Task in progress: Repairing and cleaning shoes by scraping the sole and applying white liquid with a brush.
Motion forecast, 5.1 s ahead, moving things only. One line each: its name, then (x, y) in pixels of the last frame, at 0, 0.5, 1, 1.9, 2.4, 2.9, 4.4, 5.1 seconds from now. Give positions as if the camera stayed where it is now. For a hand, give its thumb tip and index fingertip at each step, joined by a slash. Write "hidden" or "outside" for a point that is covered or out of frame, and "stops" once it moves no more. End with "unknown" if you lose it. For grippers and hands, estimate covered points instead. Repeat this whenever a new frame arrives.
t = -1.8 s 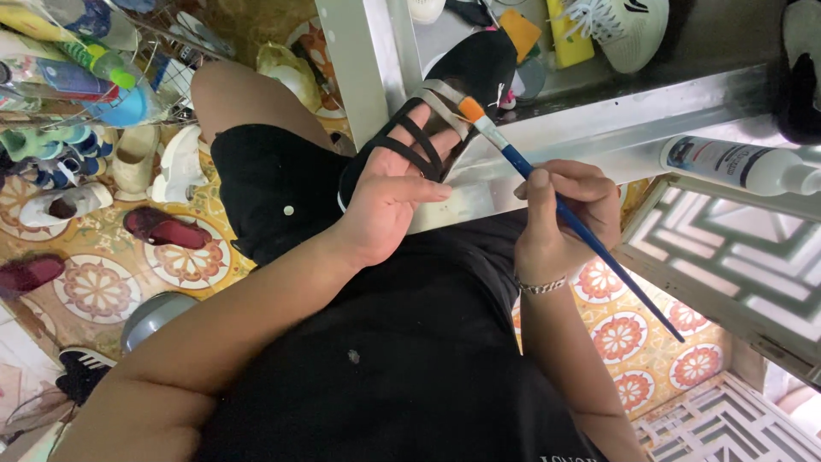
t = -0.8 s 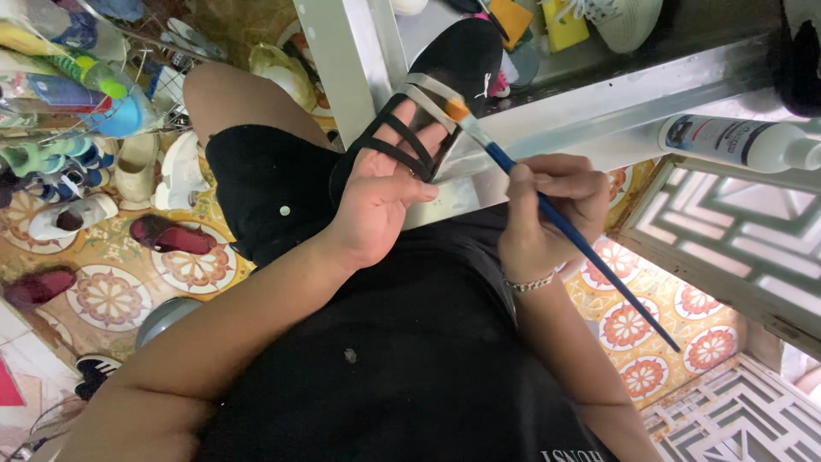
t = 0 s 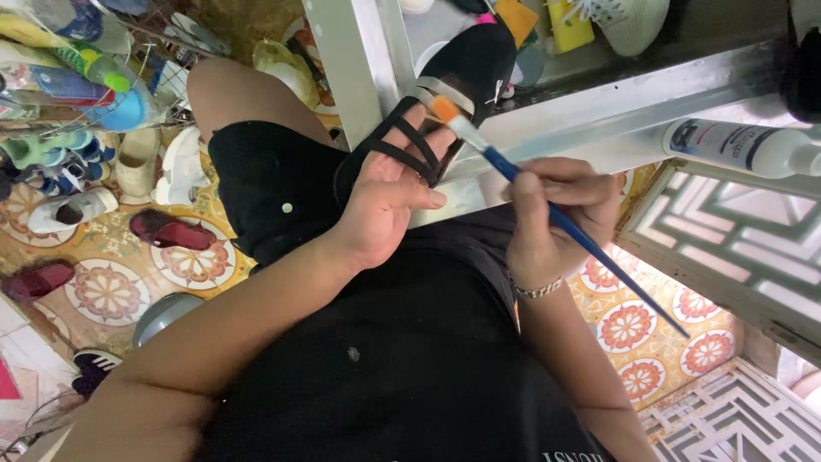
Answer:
black Puma shoe with straps: (427, 109) (426, 104) (418, 85) (423, 86) (414, 92) (410, 93) (432, 106) (412, 121)
blue paintbrush with orange bristles: (559, 217) (580, 237) (582, 205) (581, 212) (555, 212) (553, 234) (585, 258) (605, 261)
left hand: (431, 204)/(441, 101) (428, 194)/(433, 95) (392, 149)/(406, 78) (353, 141)/(400, 82) (335, 106)/(393, 69) (329, 105)/(391, 69) (419, 217)/(425, 105) (451, 233)/(446, 130)
right hand: (530, 174)/(557, 189) (535, 178)/(561, 202) (566, 182)/(592, 190) (557, 172)/(585, 193) (538, 188)/(563, 199) (526, 206)/(552, 218) (545, 200)/(579, 224) (587, 224)/(618, 242)

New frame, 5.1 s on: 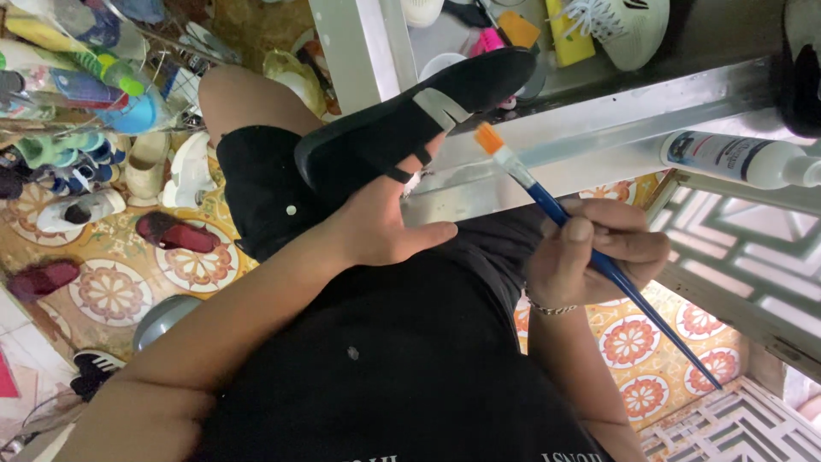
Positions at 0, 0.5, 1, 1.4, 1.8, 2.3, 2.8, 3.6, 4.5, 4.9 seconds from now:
black Puma shoe with straps: (410, 122) (406, 130) (412, 134) (411, 134) (406, 128) (411, 127) (412, 126) (413, 128) (433, 133) (437, 132)
blue paintbrush with orange bristles: (599, 258) (568, 229) (605, 262) (601, 238) (593, 226) (606, 235) (610, 238) (596, 231) (605, 235) (593, 229)
left hand: (448, 232)/(444, 131) (444, 213)/(442, 157) (456, 214)/(452, 171) (456, 215)/(452, 173) (455, 213)/(447, 176) (460, 215)/(455, 147) (460, 209)/(444, 169) (463, 215)/(458, 152) (447, 203)/(455, 128) (447, 199)/(460, 129)
right hand: (581, 221)/(611, 239) (528, 184)/(560, 202) (552, 188)/(578, 209) (566, 182)/(590, 201) (558, 176)/(580, 197) (583, 188)/(601, 211) (563, 175)/(584, 200) (562, 179)/(589, 203) (573, 182)/(598, 204) (553, 178)/(583, 198)

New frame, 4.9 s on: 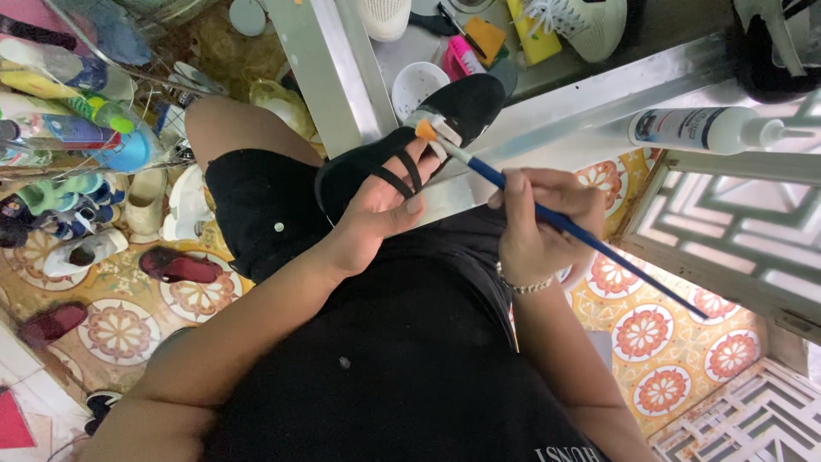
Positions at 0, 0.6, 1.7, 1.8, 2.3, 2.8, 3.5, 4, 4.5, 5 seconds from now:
black Puma shoe with straps: (408, 144) (408, 141) (416, 132) (414, 130) (412, 127) (413, 121) (414, 126) stops
blue paintbrush with orange bristles: (561, 221) (565, 226) (560, 238) (572, 251) (576, 244) (580, 243) (551, 234) (554, 229) (559, 234) (543, 225)
left hand: (419, 202)/(433, 140) (406, 195)/(426, 136) (372, 165)/(415, 130) (367, 163)/(418, 126) (359, 151)/(417, 122) (349, 149)/(412, 118) (354, 150)/(412, 121) (358, 154)/(410, 128) (357, 151)/(414, 125) (359, 154)/(413, 132)
right hand: (519, 177)/(549, 194) (523, 178)/(549, 198) (510, 187)/(537, 207) (520, 191)/(539, 216) (522, 187)/(546, 207) (530, 187)/(553, 207) (498, 176)/(526, 199) (493, 174)/(523, 194) (500, 180)/(527, 197) (491, 179)/(526, 195)

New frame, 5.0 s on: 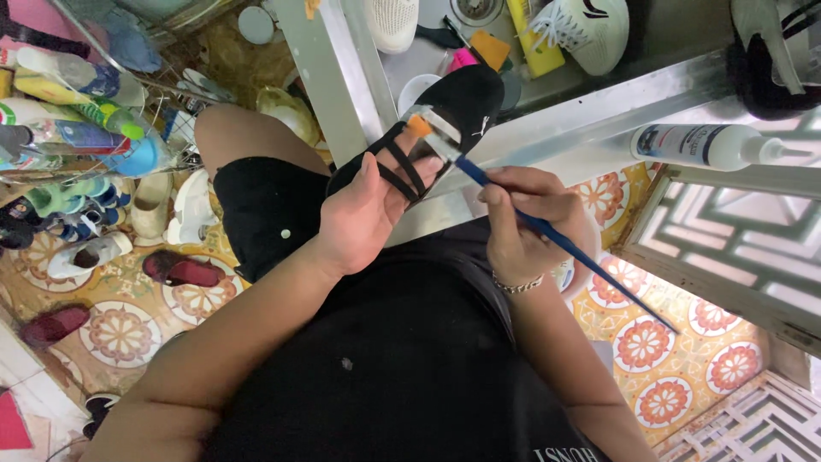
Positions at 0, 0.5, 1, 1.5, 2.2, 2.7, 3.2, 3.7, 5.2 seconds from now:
black Puma shoe with straps: (421, 132) (407, 110) (402, 110) (405, 107) (398, 108) (397, 106) (391, 107) (400, 106) (405, 109)
blue paintbrush with orange bristles: (544, 227) (596, 222) (574, 189) (566, 197) (564, 201) (563, 201) (570, 199) (555, 210) (590, 196)
left hand: (364, 155)/(417, 134) (296, 132)/(391, 109) (271, 111)/(383, 91) (272, 100)/(390, 93) (268, 93)/(399, 85) (268, 91)/(394, 92) (264, 86)/(394, 89) (269, 87)/(393, 86) (285, 89)/(401, 86)
right hand: (493, 181)/(528, 197) (578, 187)/(600, 203) (544, 158)/(568, 166) (509, 168)/(533, 172) (511, 164)/(532, 171) (503, 171)/(528, 174) (519, 166)/(545, 173) (488, 179)/(508, 182) (527, 158)/(551, 166)

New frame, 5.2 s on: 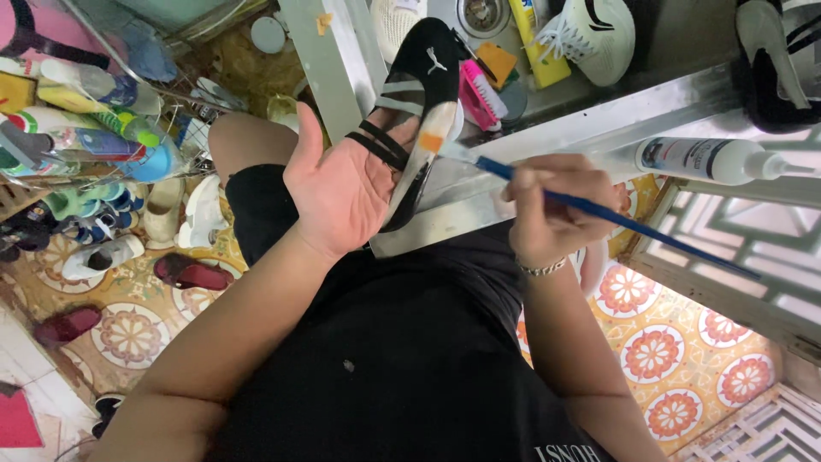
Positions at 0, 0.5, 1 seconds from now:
blue paintbrush with orange bristles: (589, 207) (606, 216) (539, 68)
right hand: (528, 169)/(551, 178) (545, 166)/(572, 176) (537, 98)/(605, 48)

